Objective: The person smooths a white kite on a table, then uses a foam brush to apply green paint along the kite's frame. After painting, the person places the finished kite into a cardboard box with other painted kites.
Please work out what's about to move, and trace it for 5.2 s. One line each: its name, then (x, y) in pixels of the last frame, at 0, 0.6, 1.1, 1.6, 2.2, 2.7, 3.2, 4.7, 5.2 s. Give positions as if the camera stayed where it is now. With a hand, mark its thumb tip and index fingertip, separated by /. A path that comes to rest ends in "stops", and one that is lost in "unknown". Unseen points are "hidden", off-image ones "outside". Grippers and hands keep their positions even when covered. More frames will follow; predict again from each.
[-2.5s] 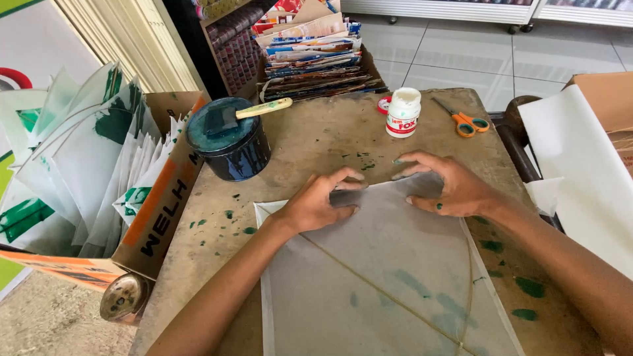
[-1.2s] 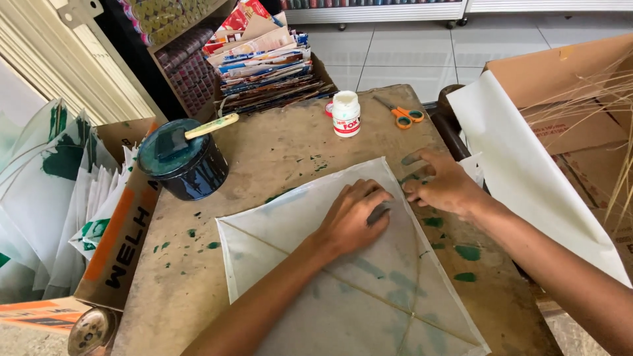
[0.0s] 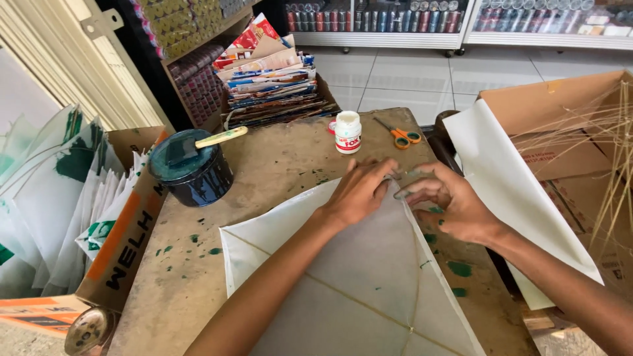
white paper kite: (341, 292) (333, 288) (335, 286) (319, 278) (303, 272) (284, 276) (274, 242) (234, 146) (244, 149)
left hand: (386, 182)/(396, 175) (416, 261)/(450, 265) (429, 259)/(460, 273) (377, 218)/(410, 234) (363, 218)/(384, 232) (363, 226)/(364, 236) (387, 231)/(360, 231) (357, 92)/(363, 55) unknown
right hand: (414, 215)/(411, 171) (400, 219)/(400, 177) (398, 214)/(399, 171) (388, 212)/(388, 161) (375, 203)/(367, 156) (358, 204)/(351, 148) (358, 200)/(356, 151) (343, 187)/(342, 173) (344, 140)/(345, 95)

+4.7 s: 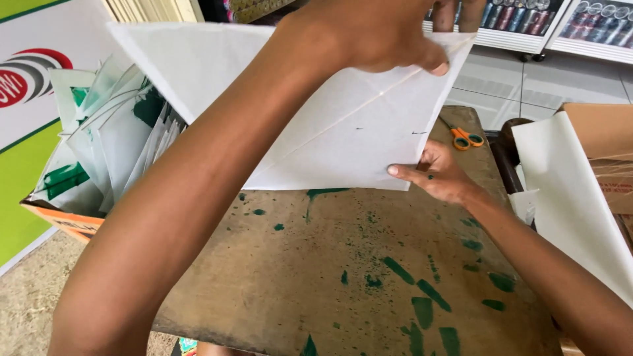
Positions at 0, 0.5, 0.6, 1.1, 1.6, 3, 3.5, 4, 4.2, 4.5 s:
white paper kite: (302, 111) (308, 116) (309, 113) (303, 112) (302, 108) (331, 122) (336, 143) (350, 179) (352, 190) (351, 198)
right hand: (394, 172)/(394, 158) (410, 123)/(420, 77) (405, 104)/(419, 46) (394, 105)/(409, 60) (390, 81)/(401, 49) (399, 88)/(404, 60) (397, 106)/(404, 81) (402, 139)/(414, 116) (405, 148)/(412, 131) (416, 148)/(422, 134)

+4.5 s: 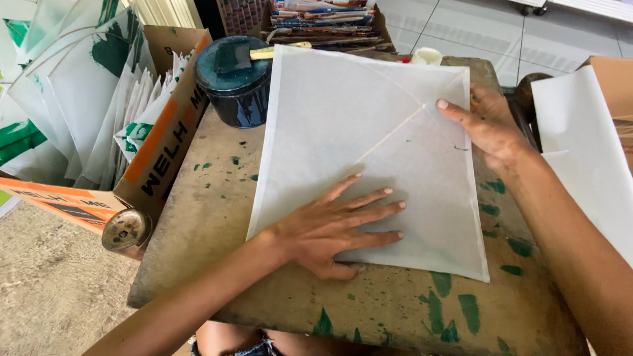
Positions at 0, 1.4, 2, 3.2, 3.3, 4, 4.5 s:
left hand: (359, 273)/(403, 235) (371, 315)/(381, 258) (372, 320)/(380, 260) (368, 332)/(372, 268) (367, 332)/(371, 267) (334, 327)/(344, 266) (327, 326)/(337, 267)
right hand: (439, 103)/(444, 87) (405, 315)/(390, 279) (404, 315)/(384, 280) (406, 321)/(380, 288) (405, 321)/(380, 288) (373, 318)/(351, 283) (362, 323)/(339, 289)

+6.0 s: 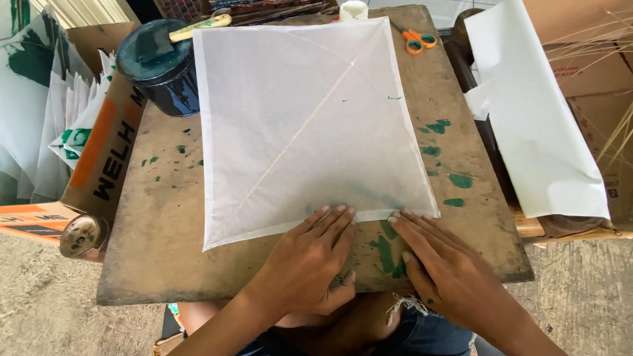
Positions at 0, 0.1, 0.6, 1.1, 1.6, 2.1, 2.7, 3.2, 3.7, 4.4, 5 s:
white paper kite: (307, 129) (306, 129) (306, 131) (303, 132) (308, 136) (296, 134) (297, 145) (293, 177) (308, 192) (318, 193) (319, 187)
left hand: (351, 276)/(356, 223) (351, 276)/(356, 223) (391, 272)/(398, 226) (394, 271)/(404, 223) (308, 279)/(306, 235) (261, 292)/(260, 246) (222, 278)/(225, 247) (253, 308)/(252, 281) (286, 292)/(295, 294) (294, 204)/(282, 139) (312, 68)/(312, 69)
right hand: (406, 260)/(392, 219) (412, 255)/(402, 215) (438, 248)/(429, 211) (442, 245)/(439, 208) (385, 256)/(379, 222) (319, 262)/(293, 236) (295, 266)/(268, 250) (317, 221)/(308, 181) (317, 181)/(314, 139) (304, 180)/(298, 133) (300, 176)/(298, 129)

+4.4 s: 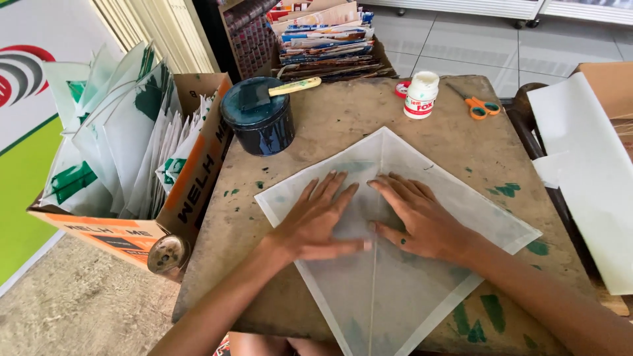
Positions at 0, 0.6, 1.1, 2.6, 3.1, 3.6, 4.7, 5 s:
white paper kite: (388, 242) (383, 233) (384, 230) (404, 219) (392, 219) (390, 213) (377, 214) (370, 208)
left hand: (368, 250)/(356, 187) (379, 124)/(377, 125) (382, 127)/(375, 128) (324, 119)/(323, 125) (298, 136)/(301, 142) (298, 147)/(291, 153) (258, 169)/(266, 170) (259, 178)/(249, 175)
right hand: (373, 227)/(370, 183) (372, 224)/(371, 180) (373, 223)/(373, 182) (407, 229)/(407, 166) (405, 247)/(394, 184) (416, 261)/(403, 192) (394, 217)/(383, 183) (394, 211)/(384, 183)

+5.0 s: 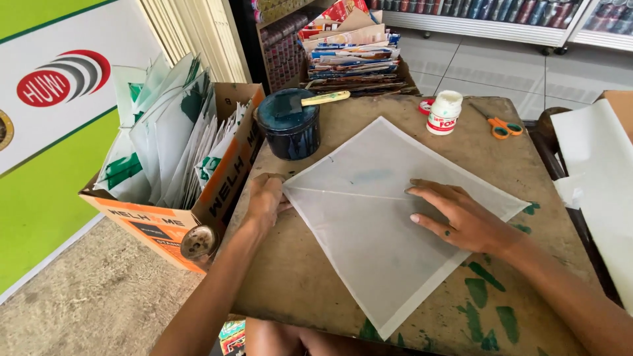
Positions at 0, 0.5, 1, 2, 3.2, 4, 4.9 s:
brush with yellow handle: (310, 101) (310, 101) (310, 101) (310, 101) (361, 156) (360, 166) (336, 182)
left hand: (286, 179)/(277, 177) (288, 181)/(293, 176) (329, 220)/(319, 178) (294, 197)/(295, 187) (289, 200)/(295, 190) (280, 202)/(294, 198) (271, 199)/(288, 203)
right hand: (413, 217)/(405, 191) (412, 222)/(405, 199) (401, 236)/(396, 196) (330, 89)/(344, 105) (384, 141)/(371, 149) (380, 148)/(369, 158) (347, 174)/(342, 165)

